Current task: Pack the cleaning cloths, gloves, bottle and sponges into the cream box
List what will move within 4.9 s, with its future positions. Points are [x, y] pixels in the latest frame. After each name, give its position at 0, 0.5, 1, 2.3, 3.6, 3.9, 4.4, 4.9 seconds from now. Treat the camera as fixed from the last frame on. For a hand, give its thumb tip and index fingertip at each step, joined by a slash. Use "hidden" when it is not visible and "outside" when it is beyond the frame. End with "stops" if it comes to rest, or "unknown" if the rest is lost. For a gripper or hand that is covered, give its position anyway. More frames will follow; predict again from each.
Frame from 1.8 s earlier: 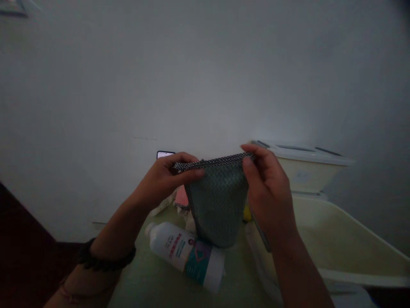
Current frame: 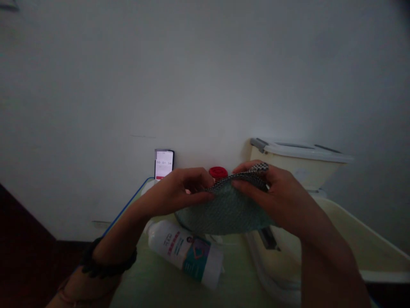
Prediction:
green cleaning cloth with checkered trim: [227, 209] [227, 202] [234, 184] [223, 215] [209, 197] [203, 201] [208, 220] [223, 197]
left hand: [213, 199]/[213, 193] [199, 210]/[197, 208] [186, 193]/[186, 191] [209, 202]/[214, 197] [191, 168]/[191, 153] [192, 168]/[194, 159] [203, 188]/[202, 179] [196, 179]/[199, 184]
right hand: [234, 182]/[232, 176] [252, 176]/[247, 175] [273, 158]/[271, 155] [233, 172]/[232, 165] [236, 180]/[221, 171] [226, 181]/[216, 178] [211, 182]/[214, 184] [238, 163]/[238, 165]

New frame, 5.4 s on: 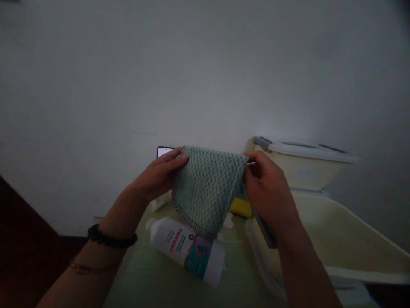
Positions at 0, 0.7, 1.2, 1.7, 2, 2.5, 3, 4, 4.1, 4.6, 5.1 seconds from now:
green cleaning cloth with checkered trim: [206, 188] [189, 249] [201, 238] [214, 203] [212, 212] [211, 209] [211, 211] [216, 203] [216, 202] [211, 192] [212, 192]
left hand: [192, 159]/[199, 157] [207, 205]/[215, 187] [205, 204]/[210, 186] [195, 173]/[193, 162] [212, 185]/[216, 177] [214, 182]/[213, 177] [215, 189]/[218, 179] [200, 181]/[199, 179] [200, 180]/[199, 177] [193, 153]/[194, 150] [199, 152]/[198, 151]
right hand: [241, 163]/[238, 165] [208, 195]/[205, 170] [215, 197]/[217, 197] [236, 215]/[235, 213] [218, 195]/[217, 188] [221, 186]/[221, 184] [221, 178]/[218, 183] [227, 185]/[229, 171] [229, 181]/[229, 178] [238, 169]/[243, 175] [235, 167]/[236, 157]

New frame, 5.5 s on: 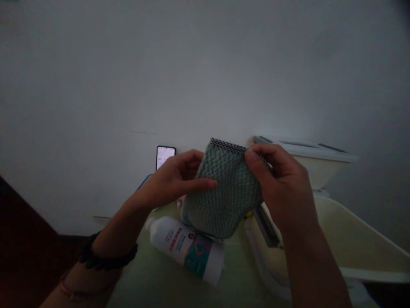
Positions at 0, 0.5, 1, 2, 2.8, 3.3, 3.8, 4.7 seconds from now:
green cleaning cloth with checkered trim: [223, 188] [243, 188] [254, 193] [199, 181] [207, 189] [203, 188] [204, 198] [207, 197]
left hand: [214, 185]/[214, 169] [196, 221]/[208, 217] [193, 194]/[202, 192] [180, 138]/[185, 152] [197, 164]/[197, 156] [189, 171]/[192, 158] [199, 178]/[199, 173] [201, 185]/[204, 186]
right hand: [247, 155]/[244, 155] [291, 140]/[288, 145] [283, 142]/[275, 148] [223, 168]/[211, 167] [234, 160]/[253, 138] [232, 170]/[229, 161] [214, 194]/[214, 181] [230, 192]/[225, 168]

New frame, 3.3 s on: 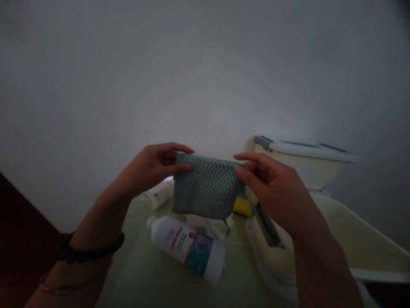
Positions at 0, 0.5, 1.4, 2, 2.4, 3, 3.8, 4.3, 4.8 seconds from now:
green cleaning cloth with checkered trim: [205, 187] [207, 197] [209, 196] [219, 196] [219, 195] [211, 186] [210, 186] [215, 187] [202, 191]
left hand: [192, 169]/[194, 156] [201, 177]/[201, 172] [204, 184]/[206, 184] [205, 184]/[203, 170] [201, 179]/[196, 177] [194, 169]/[189, 166] [193, 169]/[187, 168] [192, 174]/[189, 171] [188, 170]/[182, 169]
right hand: [235, 169]/[231, 159] [216, 193]/[217, 180] [233, 191]/[227, 167] [237, 172]/[235, 177] [239, 172]/[234, 175] [238, 179]/[237, 180] [239, 178]/[237, 181] [241, 178]/[236, 176] [228, 191]/[222, 190]

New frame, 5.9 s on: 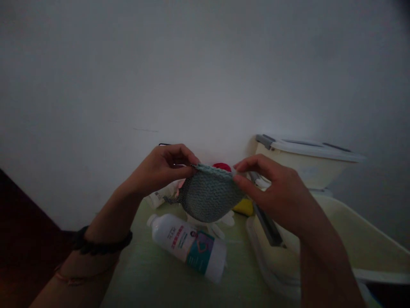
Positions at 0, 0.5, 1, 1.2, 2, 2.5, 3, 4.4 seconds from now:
green cleaning cloth with checkered trim: [210, 193] [218, 207] [231, 193] [232, 199] [236, 198] [233, 199] [227, 196] [204, 174]
left hand: [197, 172]/[195, 168] [217, 184]/[214, 174] [210, 190]/[210, 188] [210, 188]/[213, 193] [209, 190]/[215, 188] [208, 191]/[208, 191] [207, 191]/[214, 174] [188, 159]/[179, 161]
right hand: [236, 177]/[236, 173] [227, 179]/[227, 175] [249, 169]/[250, 167] [252, 170]/[254, 169] [254, 166]/[257, 165] [252, 166]/[253, 166] [239, 170]/[245, 163] [221, 173]/[220, 170]

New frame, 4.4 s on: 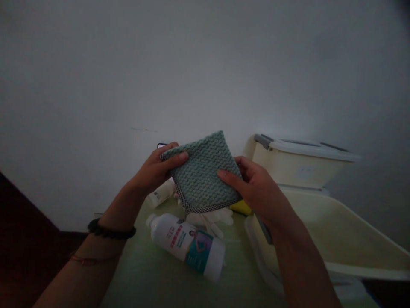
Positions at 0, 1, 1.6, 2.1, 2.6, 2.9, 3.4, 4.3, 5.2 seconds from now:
green cleaning cloth with checkered trim: [204, 173] [210, 215] [203, 212] [219, 193] [246, 190] [243, 195] [244, 183] [235, 160] [229, 165]
left hand: [187, 158]/[179, 160] [201, 197]/[210, 193] [208, 190]/[213, 195] [203, 160]/[206, 171] [236, 180]/[239, 178] [233, 178]/[238, 183] [211, 156]/[211, 168] [216, 170]/[215, 141] [204, 157]/[207, 144]
right hand: [220, 173]/[219, 169] [221, 198]/[222, 203] [212, 193]/[207, 195] [243, 160]/[229, 160] [250, 168]/[239, 164] [246, 174]/[238, 167] [279, 145]/[265, 150] [254, 167]/[252, 140] [251, 169]/[245, 152]

